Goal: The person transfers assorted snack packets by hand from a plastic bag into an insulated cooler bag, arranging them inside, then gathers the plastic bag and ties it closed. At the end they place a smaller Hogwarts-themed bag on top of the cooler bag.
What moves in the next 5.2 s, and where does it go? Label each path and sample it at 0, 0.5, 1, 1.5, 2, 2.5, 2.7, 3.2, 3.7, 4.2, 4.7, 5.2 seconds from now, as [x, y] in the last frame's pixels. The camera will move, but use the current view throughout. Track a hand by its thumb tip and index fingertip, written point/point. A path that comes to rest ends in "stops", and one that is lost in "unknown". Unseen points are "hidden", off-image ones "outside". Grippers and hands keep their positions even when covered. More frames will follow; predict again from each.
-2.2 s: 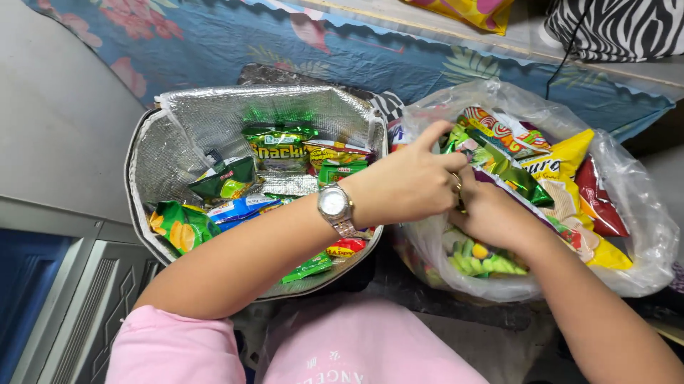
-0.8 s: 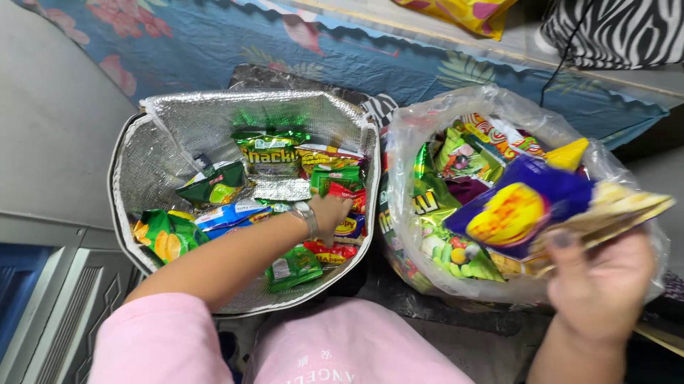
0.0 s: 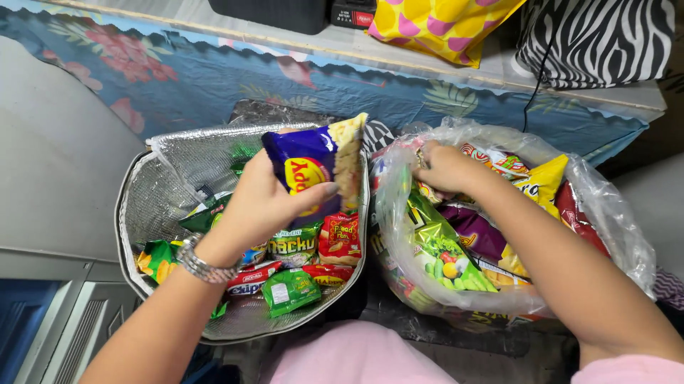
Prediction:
clear plastic bag: [511, 222] [511, 222] [499, 215] [493, 217] [497, 211] stops
blue Happy peanut packet: [315, 169] [557, 144] [449, 195] [479, 143] [416, 155] [432, 165] stops
blue Happy peanut packet: [430, 187] [420, 166] stops
green Snacku packet: [294, 244] [294, 244] [294, 244] [294, 244] [294, 244] [309, 217] [397, 277] [505, 161] [466, 167] [476, 166] stops
red Bread Pan packet: [340, 238] [340, 238] [340, 238] [340, 238] [340, 238] [340, 238] [340, 238] [340, 238] [338, 241] [387, 248] [575, 173] [509, 157]
green Bread Pan packet: [325, 200] [325, 200] [325, 200] [325, 200] [325, 200] [325, 200] [325, 200] [325, 200] [325, 200] [325, 200] [325, 200] [317, 215]
left hand: [335, 193]/[318, 147] [492, 121]/[450, 93] [419, 109]/[418, 100] [440, 98]/[444, 86] [299, 214]/[288, 199] [291, 237]/[316, 190] [345, 277]/[375, 220] [325, 213]/[318, 192] [327, 234]/[339, 215] [346, 289]/[362, 271] [333, 197]/[338, 162] [303, 212]/[313, 200]
right hand: [414, 169]/[430, 151] [520, 177]/[546, 140] [445, 222]/[444, 194] [469, 171]/[501, 142] [413, 167]/[434, 157] [395, 254]/[410, 162] [402, 300]/[417, 215] [521, 196]/[542, 152] [476, 217]/[483, 167] [386, 322]/[429, 233] [576, 196]/[605, 182] [505, 201]/[530, 153]

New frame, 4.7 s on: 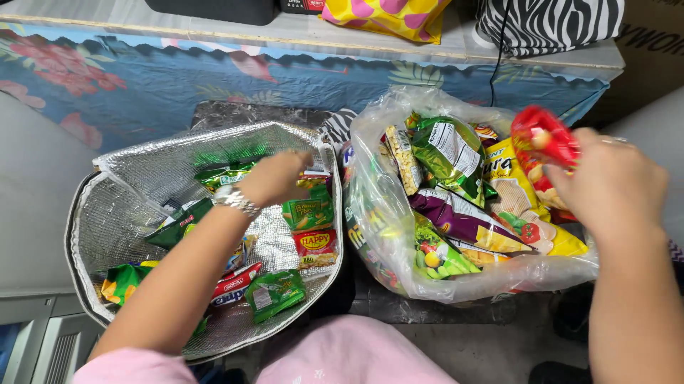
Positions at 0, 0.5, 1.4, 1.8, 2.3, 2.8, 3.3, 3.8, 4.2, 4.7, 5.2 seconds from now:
clear plastic bag: [470, 197] [470, 197] [470, 197] [470, 197] [475, 206] [482, 208] [487, 202] [481, 210] [489, 151] [493, 198] [515, 200]
red Bread Pan packet: [545, 149] [480, 139] [497, 148] stops
green Bread Pan packet: [308, 213] [295, 219] [556, 151] [552, 172] stops
red Happy peanut packet: [315, 247] [315, 247] [315, 247] [321, 248] [282, 181] [529, 296] [471, 304] stops
green Bread Pan packet: [276, 294] [276, 294] [276, 294] [276, 294] [276, 294] [276, 294] [276, 294] [282, 248] [553, 199] [540, 239] [543, 263]
left hand: [310, 199]/[311, 162] [283, 216]/[292, 203] [331, 225]/[332, 184] [312, 261]/[314, 227] [272, 220]/[292, 190] [497, 300]/[546, 282] [473, 245]/[485, 229] [274, 246]/[285, 194] [471, 243]/[449, 153] [510, 260]/[564, 206] [518, 296]/[573, 264]
right hand: [548, 171]/[574, 155] [481, 183]/[501, 132] [566, 180]/[587, 144] [518, 208]/[550, 162] [482, 337]/[479, 290] [527, 357]/[527, 339] [528, 336]/[530, 325] [481, 365]/[491, 312] [550, 328]/[556, 307] [551, 324]/[552, 314] [556, 311]/[557, 308]

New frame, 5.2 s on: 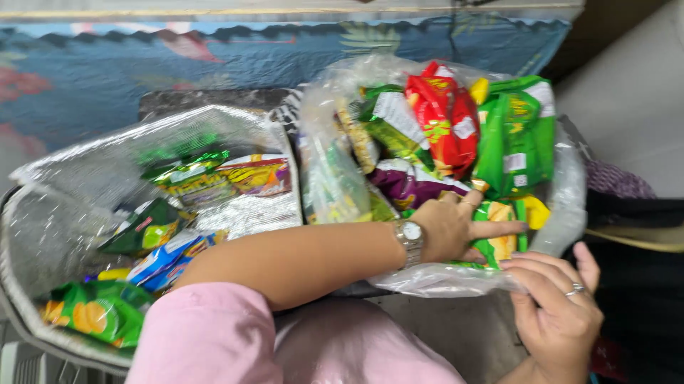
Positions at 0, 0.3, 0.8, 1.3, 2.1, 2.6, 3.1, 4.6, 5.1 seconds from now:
clear plastic bag: [440, 179] [395, 201] [352, 207] [235, 224] [385, 212] [378, 201] stops
green Bread Pan packet: [494, 231] [452, 250] stops
blue and white snack packet: [174, 259] [174, 259] [177, 280] [269, 140] [375, 155] [380, 157] [373, 199] stops
green packet with orange chip picture: [96, 311] [96, 311] [96, 311] [96, 311] [96, 311] [234, 241] [177, 134] [354, 102] [321, 101]
maroon and yellow Nova packet: [256, 174] [256, 174] [256, 174] [256, 174] [256, 174] [256, 174] [256, 174] [256, 174] [260, 191]
left hand: [479, 264]/[527, 225] [397, 217]/[408, 164] [180, 256]/[180, 251] [352, 316]/[417, 273] [311, 203]/[301, 204] [247, 223]/[251, 198] [198, 174]/[177, 117] [283, 82]/[292, 75] [266, 195]/[253, 167]
right hand: [511, 277]/[511, 274] [501, 274]/[498, 266] [479, 311]/[467, 301] unknown

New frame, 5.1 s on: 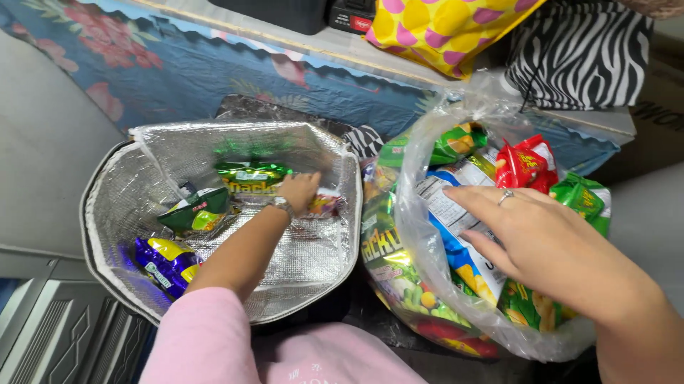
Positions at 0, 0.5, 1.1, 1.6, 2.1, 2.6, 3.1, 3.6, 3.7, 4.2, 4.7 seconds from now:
clear plastic bag: [486, 224] [486, 224] [514, 233] [512, 237] [510, 241] [510, 241] [508, 254] [468, 269] [468, 269] [509, 246] [549, 277]
maroon and yellow Nova packet: [321, 203] [640, 130] [552, 288] [566, 316] stops
green Snacku packet: [253, 179] [253, 179] [253, 179] [253, 179] [262, 195] [623, 297] [555, 228] [433, 256] [453, 213] [434, 226] [434, 226]
dark green snack packet: [198, 211] [198, 211] [198, 211] [198, 211] [198, 211] [198, 211] [198, 211] [198, 211] [204, 213] [223, 218] outside
left hand: [321, 208]/[319, 180] [443, 161]/[465, 120] [529, 325]/[564, 340] [391, 213]/[399, 195] [250, 207]/[253, 182] [503, 290]/[559, 236] [477, 243]/[463, 238] [477, 228]/[533, 183] [372, 215]/[406, 126] [224, 205]/[230, 200] [612, 272]/outside
right hand: [462, 234]/[450, 189] [657, 303]/outside [630, 329]/[642, 312] unknown

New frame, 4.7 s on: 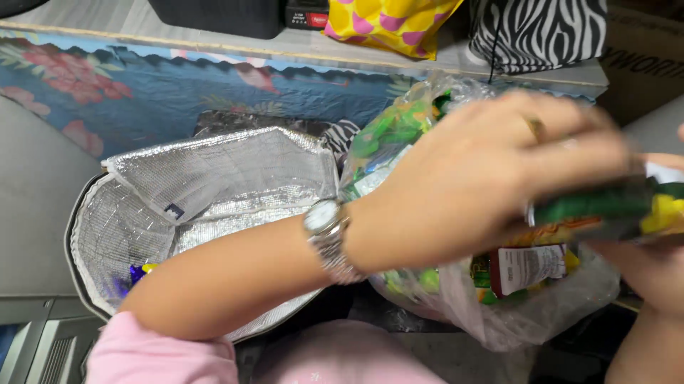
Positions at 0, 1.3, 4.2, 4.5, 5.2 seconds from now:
clear plastic bag: [481, 229] [481, 229] [481, 229] [481, 229] [454, 231]
dark green snack packet: [609, 208] [490, 175] [467, 129] stops
red and white Chips packet: hidden [246, 281] hidden [575, 221] [575, 221]
purple and yellow snack packet: [141, 273] [141, 273] [344, 184] [460, 187] [566, 165]
left hand: [538, 214]/[605, 142] [249, 282]/[251, 265] [331, 244]/[328, 193] [558, 307]/[586, 288] [508, 101]/[494, 95]
right hand: [575, 226]/[607, 172] [504, 194]/[504, 158] unknown

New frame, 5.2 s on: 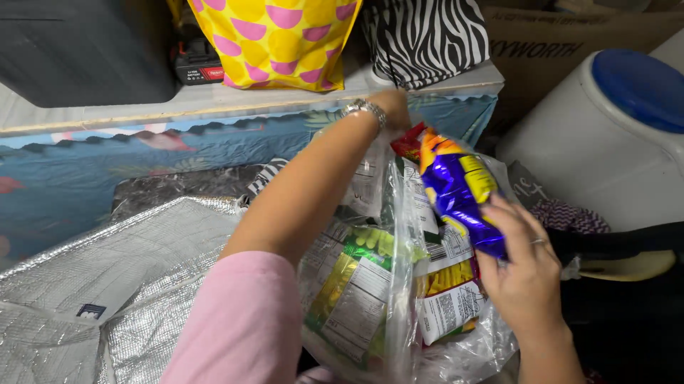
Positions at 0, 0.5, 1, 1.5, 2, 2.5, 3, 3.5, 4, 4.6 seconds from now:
clear plastic bag: [401, 251] [405, 234] [419, 213] [434, 225] [370, 225] [377, 214] [390, 220] [366, 202] [369, 192] [370, 198]
purple and yellow snack packet: [460, 190] [449, 159] [458, 165] stops
left hand: [415, 112]/[403, 107] [444, 78]/[462, 58] [401, 324]/[423, 312] [523, 193]/[566, 138] [551, 266]/[575, 224] [568, 277]/[581, 235] [542, 307]/[469, 338] [523, 291]/[479, 263] [485, 270]/[476, 250] [510, 272]/[502, 253]
right hand: [478, 237]/[496, 208] [429, 197]/[419, 160] [578, 232]/[585, 196] [650, 266]/[663, 244] [629, 294]/[637, 295] [591, 248]/[586, 242] [628, 234]/[616, 235] [472, 371]/[469, 360] [506, 358]/[511, 352] [590, 308]/[556, 256]

